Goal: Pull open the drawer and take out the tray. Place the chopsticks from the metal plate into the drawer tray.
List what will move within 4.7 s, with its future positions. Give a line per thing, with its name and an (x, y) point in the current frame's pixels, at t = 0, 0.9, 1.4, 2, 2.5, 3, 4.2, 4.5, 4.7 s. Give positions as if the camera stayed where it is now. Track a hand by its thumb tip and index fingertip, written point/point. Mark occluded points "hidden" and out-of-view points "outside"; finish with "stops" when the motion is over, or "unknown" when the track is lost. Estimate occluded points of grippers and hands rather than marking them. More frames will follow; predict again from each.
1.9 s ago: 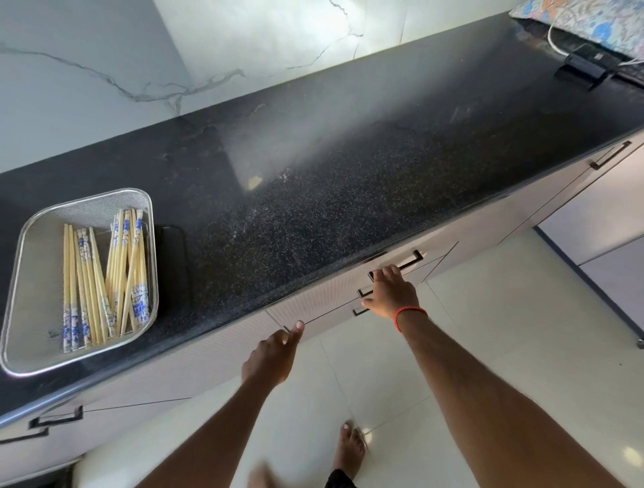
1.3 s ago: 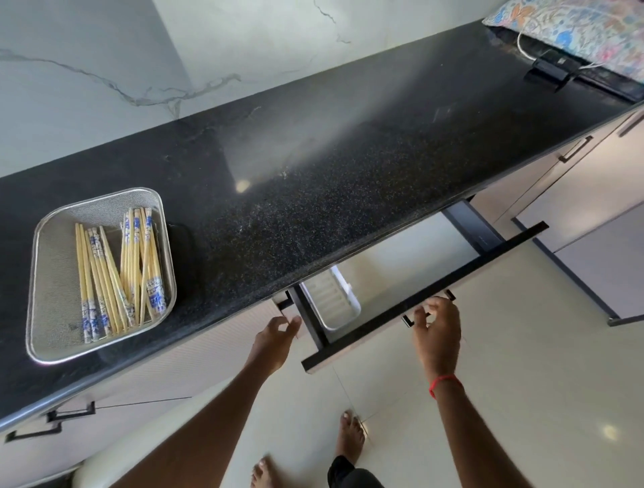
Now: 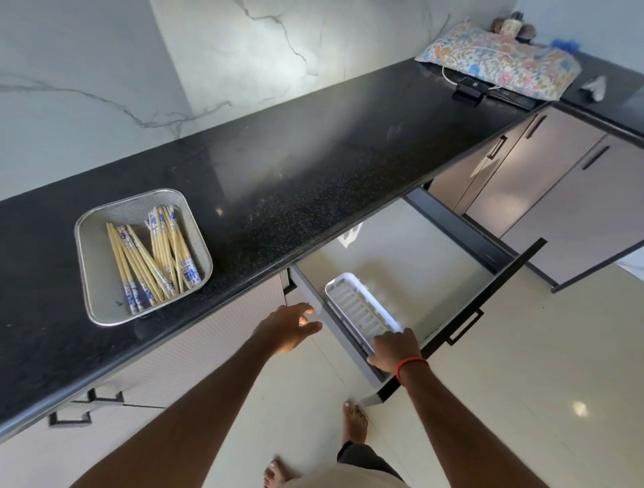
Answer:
white plastic tray: (363, 315) (358, 303) stops
bunch of blue-patterned wooden chopsticks: (161, 247) (161, 247) (161, 247) (161, 247) (153, 238) (138, 264) (136, 254) (131, 258) (129, 259)
left hand: (320, 324)/(310, 309) (230, 276)/(216, 251) (171, 249)/(163, 237) (146, 240)/(146, 235) (135, 241)/(142, 246) (123, 244)/(130, 253) (123, 238)/(130, 246) (117, 240)/(124, 249) (113, 242)/(121, 251)
right hand: (370, 355)/(381, 353) (249, 280)/(265, 255) (182, 248)/(191, 242) (165, 248)/(163, 240) (146, 253)/(145, 226) (141, 247)/(153, 236) (146, 242)/(157, 237) (150, 249)/(161, 249) (150, 244)/(153, 247)

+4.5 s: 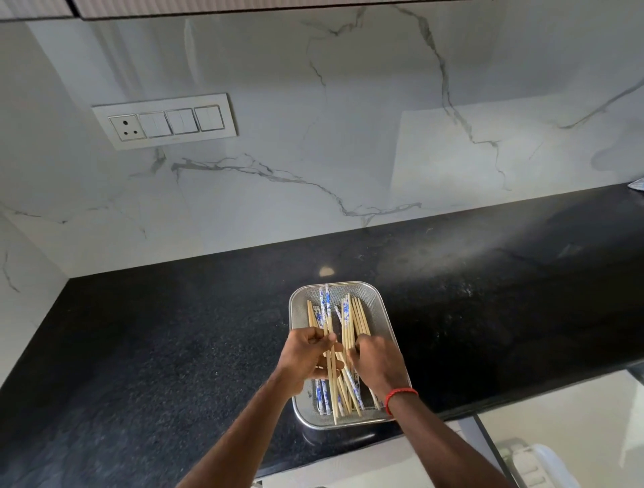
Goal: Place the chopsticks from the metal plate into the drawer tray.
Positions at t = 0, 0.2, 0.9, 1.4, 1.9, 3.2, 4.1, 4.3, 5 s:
bunch of blue-patterned wooden chopsticks: (330, 350) (328, 352) (351, 361) (385, 355) (472, 396) (607, 470) outside outside outside
left hand: (333, 336)/(332, 344) (331, 337)/(330, 345) (355, 349)/(355, 352) (393, 349)/(391, 346) (472, 389)/(469, 380) outside/(563, 435) (539, 483)/(528, 480) (534, 483)/(524, 482) outside
right hand: (348, 347)/(355, 349) (350, 343)/(353, 346) (355, 338)/(364, 329) (391, 335)/(395, 322) (466, 374)/(462, 362) (595, 462)/(586, 452) outside outside outside

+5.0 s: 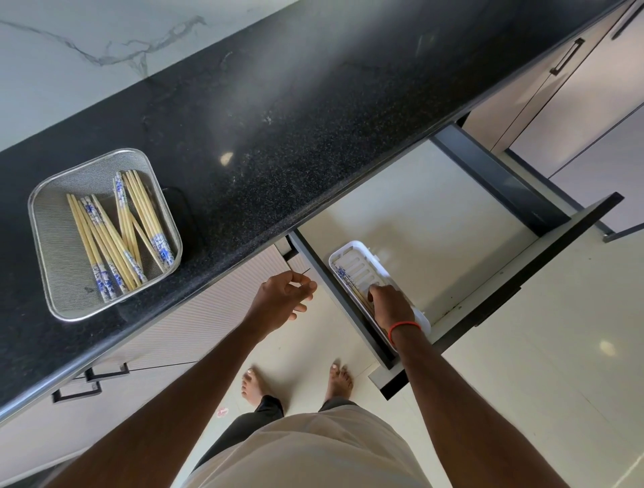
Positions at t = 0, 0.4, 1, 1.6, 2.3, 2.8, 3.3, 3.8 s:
bunch of blue-patterned wooden chopsticks: (362, 298) (362, 300) (369, 320) stops
bunch of blue-patterned wooden chopsticks: (151, 219) (151, 219) (151, 219) (151, 219) (155, 217) (108, 200) (83, 232) (81, 232)
left hand: (314, 280)/(309, 285) (304, 284)/(300, 289) (280, 263)/(277, 264) (138, 223)/(145, 227) (56, 219)/(68, 224) (40, 207)/(76, 220) (43, 228)/(60, 222) (35, 229)/(57, 230)
right hand: (380, 299)/(373, 298) (382, 305)/(374, 298) (325, 263)/(330, 252) (172, 218)/(183, 207) (136, 216)/(133, 211) (70, 202)/(58, 197) (99, 215)/(92, 199) (110, 212)/(101, 194)

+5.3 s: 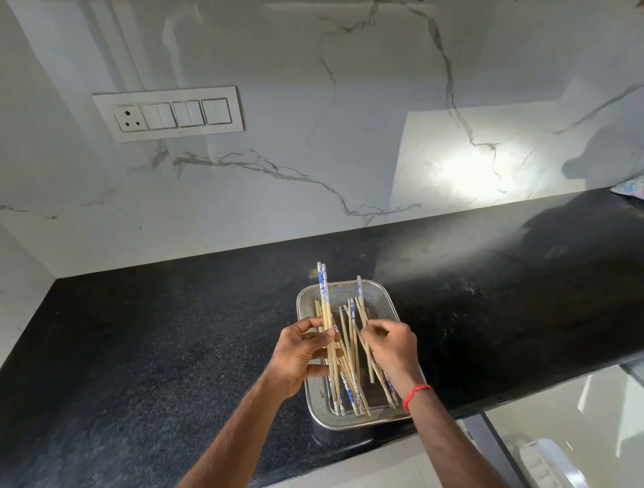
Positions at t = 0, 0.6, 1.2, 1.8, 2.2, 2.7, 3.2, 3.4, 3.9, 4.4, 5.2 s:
bunch of blue-patterned wooden chopsticks: (329, 332) (367, 332) (448, 358) (557, 448) (615, 485) outside outside outside outside outside hidden
left hand: (337, 336)/(334, 328) (371, 336)/(369, 328) (451, 365)/(448, 362) (565, 448)/(566, 455) (591, 476)/(589, 483) (571, 487)/outside outside outside outside (544, 468)/(545, 479) (399, 348)/(406, 352)
right hand: (363, 333)/(365, 326) (366, 345)/(370, 327) (444, 377)/(454, 338) (553, 458)/(559, 414) outside/(609, 481) outside outside outside outside outside (434, 364)/(440, 352)

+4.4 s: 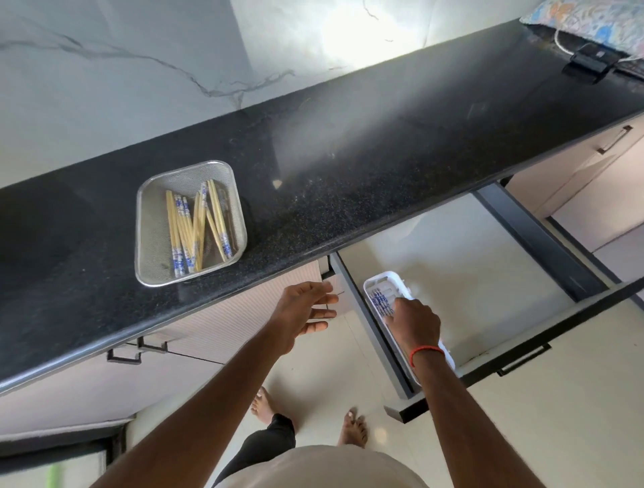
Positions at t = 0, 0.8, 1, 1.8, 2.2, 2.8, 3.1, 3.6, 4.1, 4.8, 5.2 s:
bunch of blue-patterned wooden chopsticks: (218, 221) (218, 221) (218, 221) (198, 202) (173, 229) (159, 228) (164, 229) (161, 229) (166, 229) (174, 219) (199, 220)
left hand: (327, 281)/(333, 290) (192, 208)/(204, 211) (153, 202)/(165, 204) (121, 202)/(143, 210) (151, 224)/(160, 227) (139, 218)/(146, 222) (140, 216)/(155, 220) (143, 220)/(155, 222) (146, 220)/(155, 220) (156, 210)/(158, 208) (180, 218)/(187, 215)
right hand: (390, 315)/(397, 313) (224, 216)/(240, 206) (185, 221)/(203, 212) (193, 210)/(187, 203) (157, 210)/(142, 206) (208, 219)/(207, 193) (163, 202)/(147, 195) (145, 218)/(147, 206) (203, 228)/(210, 205) (159, 229)/(168, 210) (178, 229)/(187, 214)

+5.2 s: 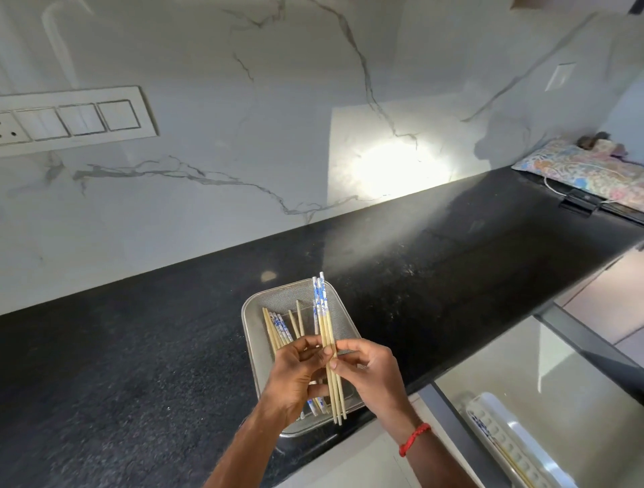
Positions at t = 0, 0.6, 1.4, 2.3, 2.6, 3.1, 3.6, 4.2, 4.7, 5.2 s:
bunch of blue-patterned wooden chopsticks: (330, 348) (390, 355) (530, 435) (546, 452) (542, 458) (535, 455) (543, 462) outside hidden hidden
left hand: (334, 353)/(331, 347) (390, 359)/(383, 349) (524, 442)/(521, 437) (511, 447)/(523, 467) (491, 445)/(504, 465) (494, 444)/(507, 465) (508, 423)/(518, 442) (496, 412)/(506, 425) (395, 381)/(405, 383) (262, 347)/(277, 345)
right hand: (330, 365)/(333, 345) (387, 377)/(390, 355) (516, 458)/(519, 410) (558, 464)/(552, 463) (547, 466)/(543, 469) (538, 472)/(533, 475) (547, 480)/(544, 481) (523, 442)/(521, 439) (436, 388)/(432, 383) (301, 382)/(304, 369)

